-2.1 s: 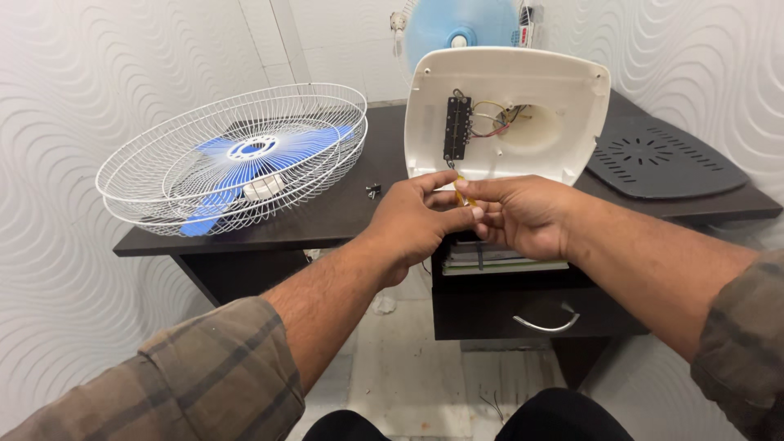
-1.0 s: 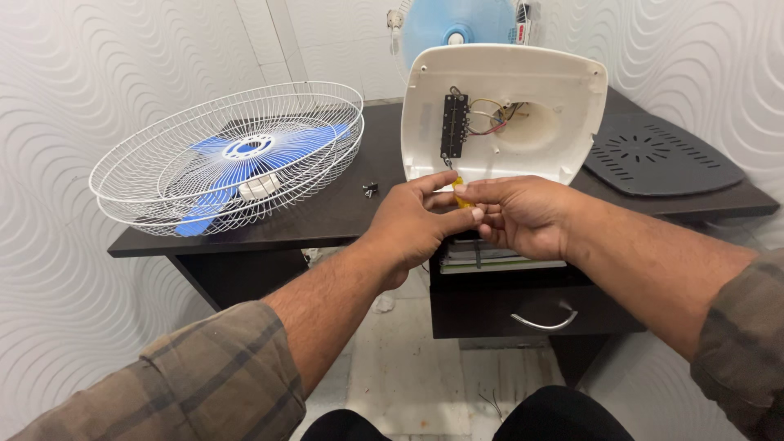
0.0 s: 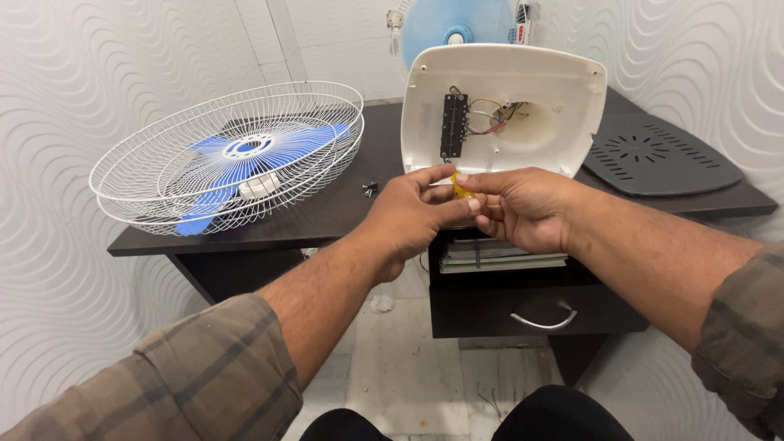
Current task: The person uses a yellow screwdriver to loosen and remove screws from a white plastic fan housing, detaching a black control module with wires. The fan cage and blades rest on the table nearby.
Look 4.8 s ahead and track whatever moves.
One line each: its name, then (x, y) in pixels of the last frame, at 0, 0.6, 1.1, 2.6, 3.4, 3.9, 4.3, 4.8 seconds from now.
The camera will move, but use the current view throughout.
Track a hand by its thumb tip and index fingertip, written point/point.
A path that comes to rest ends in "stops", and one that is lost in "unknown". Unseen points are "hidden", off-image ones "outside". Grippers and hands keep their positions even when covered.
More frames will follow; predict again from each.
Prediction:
yellow screwdriver: (461, 186) (460, 184) (460, 188) (472, 190) (462, 194) (463, 191) (474, 195) (539, 161)
left hand: (477, 206)/(451, 170) (469, 198)/(450, 169) (478, 208)/(457, 172) (430, 179)/(438, 181) (432, 170)/(444, 170) (433, 162)/(448, 164) stops
right hand: (462, 177)/(457, 186) (460, 173)/(456, 186) (456, 175)/(454, 188) (466, 185)/(468, 191) (464, 182)/(456, 198) (461, 187)/(462, 197) (467, 206)/(471, 203) (529, 176)/(526, 165)

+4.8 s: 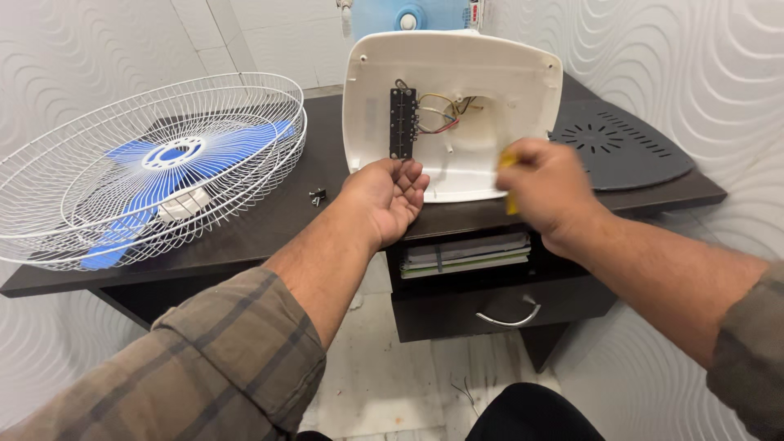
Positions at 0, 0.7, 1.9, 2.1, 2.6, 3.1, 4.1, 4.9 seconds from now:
yellow screwdriver: (508, 165) (566, 154) (562, 154) (563, 155) (562, 152) (567, 154) (480, 184) (433, 217)
left hand: (399, 164)/(410, 165) (397, 170)/(393, 176) (393, 165)/(391, 165) (395, 166)/(392, 168) (397, 158)/(403, 168) (369, 190)/(353, 182) (391, 228)/(376, 183) (408, 214)/(400, 206)
right hand: (498, 182)/(495, 170) (525, 167)/(535, 161) (521, 167)/(528, 160) (521, 166)/(532, 160) (523, 163)/(543, 163) (527, 168)/(547, 163) (486, 186)/(478, 196) (426, 210)/(426, 217)

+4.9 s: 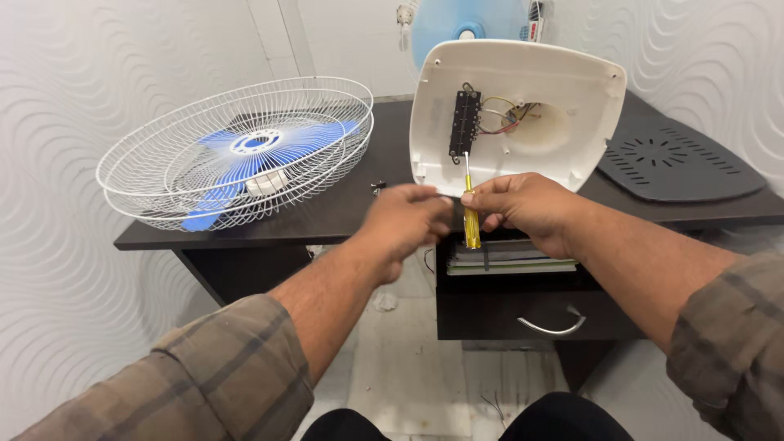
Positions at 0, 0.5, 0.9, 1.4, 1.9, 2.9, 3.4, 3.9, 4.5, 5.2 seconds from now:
yellow screwdriver: (470, 208) (464, 201) (463, 200) (462, 198) (461, 201) (462, 198) stops
left hand: (449, 203)/(440, 198) (469, 211)/(472, 214) (469, 208)/(469, 215) (470, 208)/(468, 213) (471, 212)/(466, 218) (464, 202)/(471, 210) (482, 205)/(480, 211) (479, 208)/(477, 208) (479, 209)/(483, 213) (475, 210)/(484, 211)

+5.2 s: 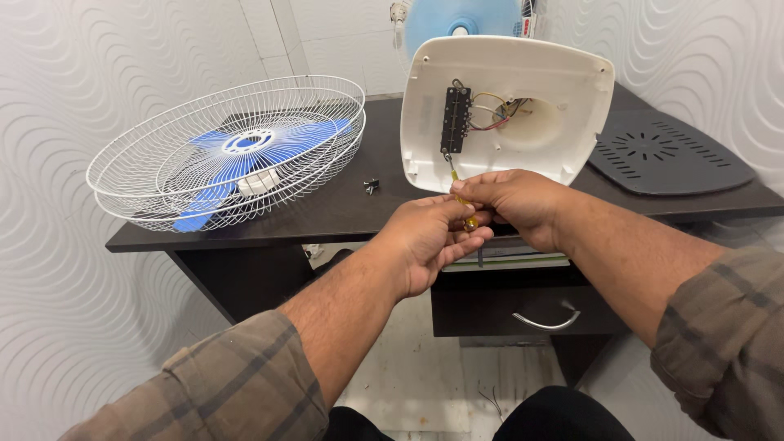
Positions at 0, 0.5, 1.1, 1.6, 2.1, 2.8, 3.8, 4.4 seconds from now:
yellow screwdriver: (459, 192) (458, 192) (461, 197) (457, 191) (447, 184) (439, 162) hidden (588, 64)
white plastic fan housing: (506, 113) (506, 113) (506, 113) (506, 113) (506, 113) (506, 113) (497, 121) (488, 118)
left hand: (468, 206)/(477, 207) (468, 206)/(477, 207) (464, 192)/(480, 197) (462, 197)/(464, 204) (453, 187)/(464, 199) (425, 141)/(448, 157) (391, 147)/(372, 131) (411, 109)/(422, 14)
right hand: (456, 185)/(452, 202) (457, 186)/(454, 202) (462, 178)/(449, 194) (460, 175)/(451, 198) (460, 175)/(456, 190) (436, 159)/(436, 137) (596, 13)/(607, 52) (570, 74)/(576, 59)

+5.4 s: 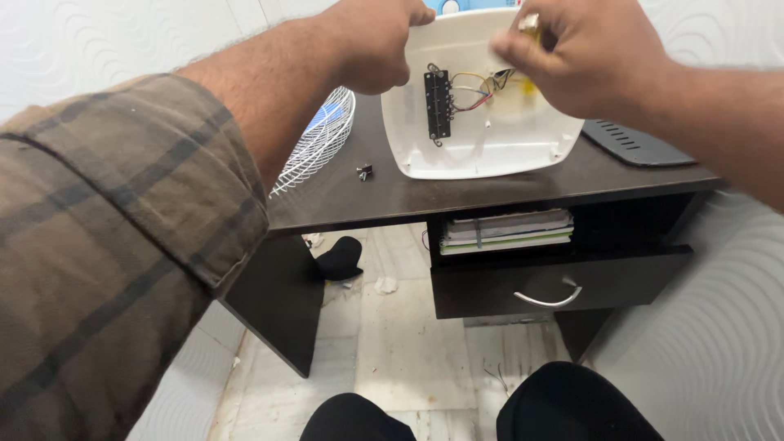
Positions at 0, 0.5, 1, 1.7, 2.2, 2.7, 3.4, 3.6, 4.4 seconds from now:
yellow screwdriver: (530, 59) (522, 45) (502, 57) (491, 122) (477, 172) (463, 165) (444, 169) stops
left hand: (390, 74)/(422, 13) (393, 74)/(425, 18) (396, 84)/(423, 10) (412, 127)/(398, 18) (416, 173)/(369, 94) (457, 186)/(453, 192) (446, 189)/(447, 204) stops
right hand: (500, 44)/(515, 53) (539, 59)/(538, 32) (506, 69)/(516, 49) (500, 136)/(509, 127) (477, 179)/(485, 183) (466, 150)/(463, 160) (444, 165)/(440, 177) (444, 173)/(436, 182) (444, 177)/(436, 186)

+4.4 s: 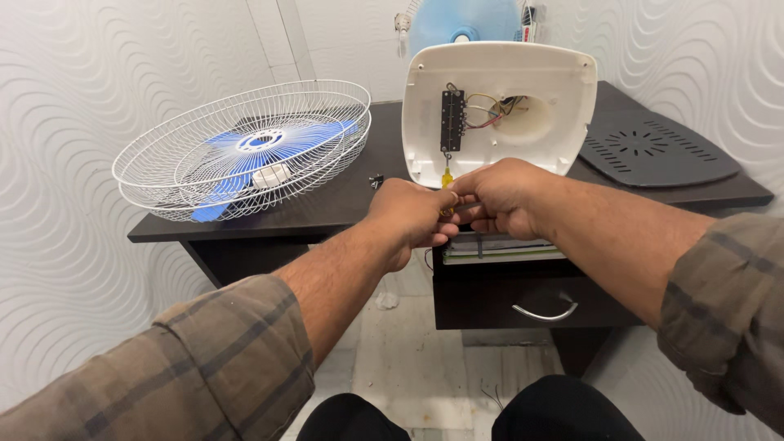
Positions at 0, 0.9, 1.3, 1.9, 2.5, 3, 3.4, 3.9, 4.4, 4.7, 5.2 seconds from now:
yellow screwdriver: (447, 183) (451, 190) (467, 187) (451, 171) (449, 178) (428, 161) (411, 148) (435, 166) (452, 172) (444, 189) (557, 120)
left hand: (452, 199)/(455, 211) (454, 177)/(470, 191) (466, 179)/(466, 189) (455, 181)/(457, 189) (446, 176)/(456, 177) (451, 164)/(454, 176) (394, 129)/(416, 146) (421, 173)/(450, 171) (455, 169)/(461, 188) (451, 170)/(459, 190) (435, 187)/(434, 192)
right hand: (451, 187)/(443, 196) (442, 170)/(446, 185) (447, 165)/(452, 185) (455, 158)/(452, 180) (444, 166)/(441, 185) (441, 148)/(443, 176) (467, 91)/(477, 105) (445, 148)/(439, 176) (441, 163)/(448, 181) (436, 170)/(447, 186) (546, 139)/(536, 148)

